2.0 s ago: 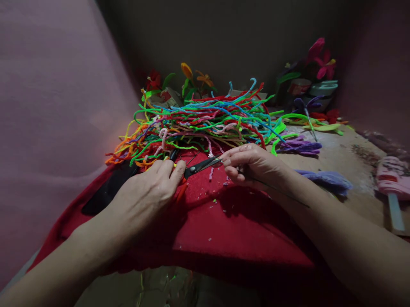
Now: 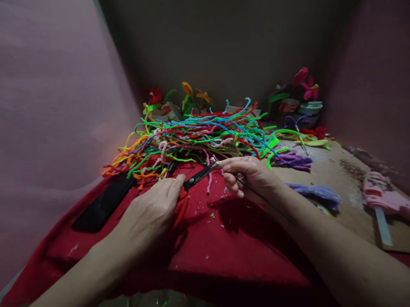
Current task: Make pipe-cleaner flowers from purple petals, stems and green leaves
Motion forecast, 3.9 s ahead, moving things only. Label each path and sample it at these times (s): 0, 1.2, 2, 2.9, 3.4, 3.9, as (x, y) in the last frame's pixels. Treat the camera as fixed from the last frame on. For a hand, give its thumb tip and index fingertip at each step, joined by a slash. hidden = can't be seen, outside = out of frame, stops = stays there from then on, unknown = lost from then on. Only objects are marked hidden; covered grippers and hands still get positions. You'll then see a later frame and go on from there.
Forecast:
scissors with yellow and red handles: (188, 184) (188, 183) (195, 186) (187, 188) (189, 190) (193, 195)
thin wire stem with pale pink tip: (251, 190) (256, 193) (253, 188) (261, 193) (260, 194) (244, 191)
left hand: (172, 203)/(184, 179) (163, 196)/(182, 182) (177, 203)/(188, 184) (162, 202)/(181, 185) (170, 210)/(183, 192) (186, 211)/(195, 200)
right hand: (225, 169)/(217, 166) (226, 174)/(221, 172) (223, 162)/(217, 164) (226, 175)/(220, 174) stops

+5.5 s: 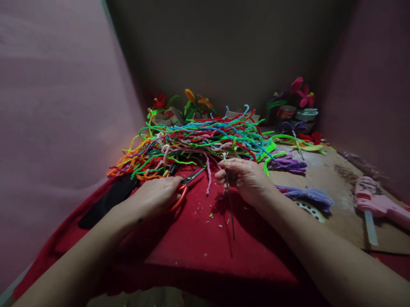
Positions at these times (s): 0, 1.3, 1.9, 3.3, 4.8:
scissors with yellow and red handles: (186, 182) (172, 178) (172, 178) (162, 174) (184, 185)
thin wire stem with pale pink tip: (229, 193) (219, 173) (215, 186) (228, 199) (222, 198)
left hand: (182, 190)/(182, 191) (230, 161)/(227, 170) (196, 169)/(194, 173) (143, 188)/(148, 191) (165, 199)/(171, 198)
right hand: (224, 164)/(220, 166) (232, 155)/(227, 153) (229, 158)/(226, 159) (222, 173)/(217, 169) (219, 174)/(218, 171)

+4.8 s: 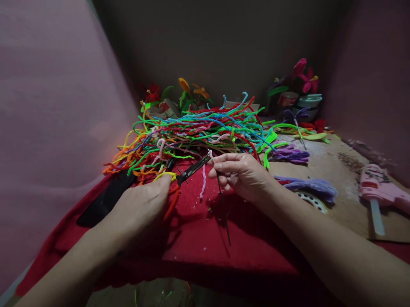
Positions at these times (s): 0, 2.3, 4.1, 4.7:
scissors with yellow and red handles: (180, 179) (175, 188) (165, 180) (174, 175)
thin wire stem with pale pink tip: (220, 191) (245, 203) (242, 176) (219, 179)
left hand: (161, 195)/(168, 193) (143, 198)/(153, 204) (150, 193)/(150, 200) (208, 168)/(203, 174)
right hand: (215, 166)/(215, 163) (218, 180)/(216, 181) (228, 155)/(222, 153) (224, 154)/(224, 154)

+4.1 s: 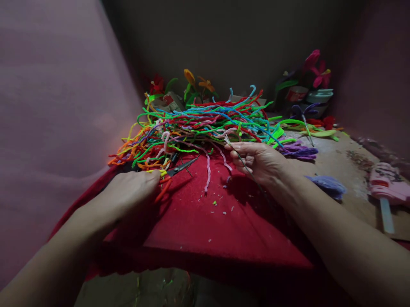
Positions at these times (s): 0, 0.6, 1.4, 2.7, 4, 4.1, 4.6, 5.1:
scissors with yellow and red handles: (170, 173) (179, 168) (196, 160) stops
thin wire stem with pale pink tip: (249, 171) (226, 173) (243, 140) (230, 147) (235, 152) stops
bunch of lavender pipe-cleaner petals: (327, 185) (327, 185) (327, 185) (316, 180) (309, 154) (312, 154) (313, 157) (309, 170)
left hand: (155, 185)/(155, 192) (213, 162)/(208, 168) (239, 155)/(240, 150) (230, 155)/(235, 155) (237, 160)/(240, 163) (237, 161)/(239, 162) (241, 161)/(240, 163) (241, 160)/(240, 163)
right hand: (235, 149)/(229, 148) (232, 148)/(232, 148) (238, 134)/(242, 138) (322, 181)/(312, 171) (322, 169)/(321, 174) (323, 167)/(324, 171) (323, 170)/(313, 166) (322, 168)/(302, 157)

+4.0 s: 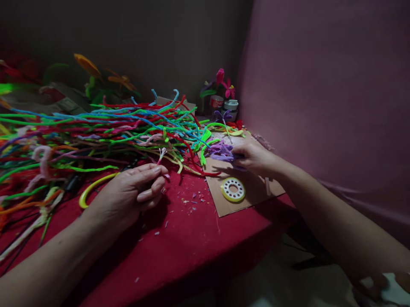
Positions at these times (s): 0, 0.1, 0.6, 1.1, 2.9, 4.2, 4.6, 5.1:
bunch of lavender pipe-cleaner petals: (224, 153) (226, 154) (226, 156) (225, 170) stops
purple pipe-cleaner petal: hidden hidden hidden hidden hidden (214, 146) (217, 141) (229, 122)
right hand: (236, 163)/(236, 167) (236, 162)/(237, 165) (236, 164)/(230, 163) (235, 163)/(223, 156) unknown

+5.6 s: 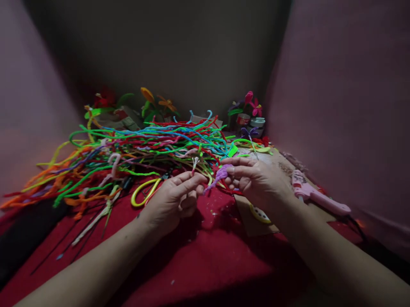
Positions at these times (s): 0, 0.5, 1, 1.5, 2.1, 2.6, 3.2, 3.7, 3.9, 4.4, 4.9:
thin wire stem with pale pink tip: (193, 171) (196, 178) (183, 174) (186, 174) (186, 174) (183, 174) (150, 162) (155, 164) stops
purple pipe-cleaner petal: (220, 175) (211, 185) (207, 169) (210, 170) (210, 167) (209, 165) (174, 148) (179, 151) stops
pink hot glue gun: (309, 191) (309, 191) (309, 191) (309, 191) (304, 187) (326, 173) (218, 166) (211, 175) (210, 176) (211, 176) (207, 178)
left hand: (201, 178)/(203, 182) (210, 193)/(202, 198) (203, 185)/(198, 188) (204, 187)/(202, 186) (206, 187)/(202, 185) (205, 184)/(201, 187) (174, 161)/(175, 163) (179, 164)/(179, 167) stops
right hand: (227, 172)/(225, 163) (211, 179)/(207, 168) (213, 181)/(212, 177) (271, 249)/(259, 243) (308, 194)/(303, 187) (314, 189)/(311, 184) (211, 179)/(207, 171) (207, 188)/(197, 164) (207, 189)/(197, 166) (208, 188)/(198, 163) (206, 189)/(194, 166)

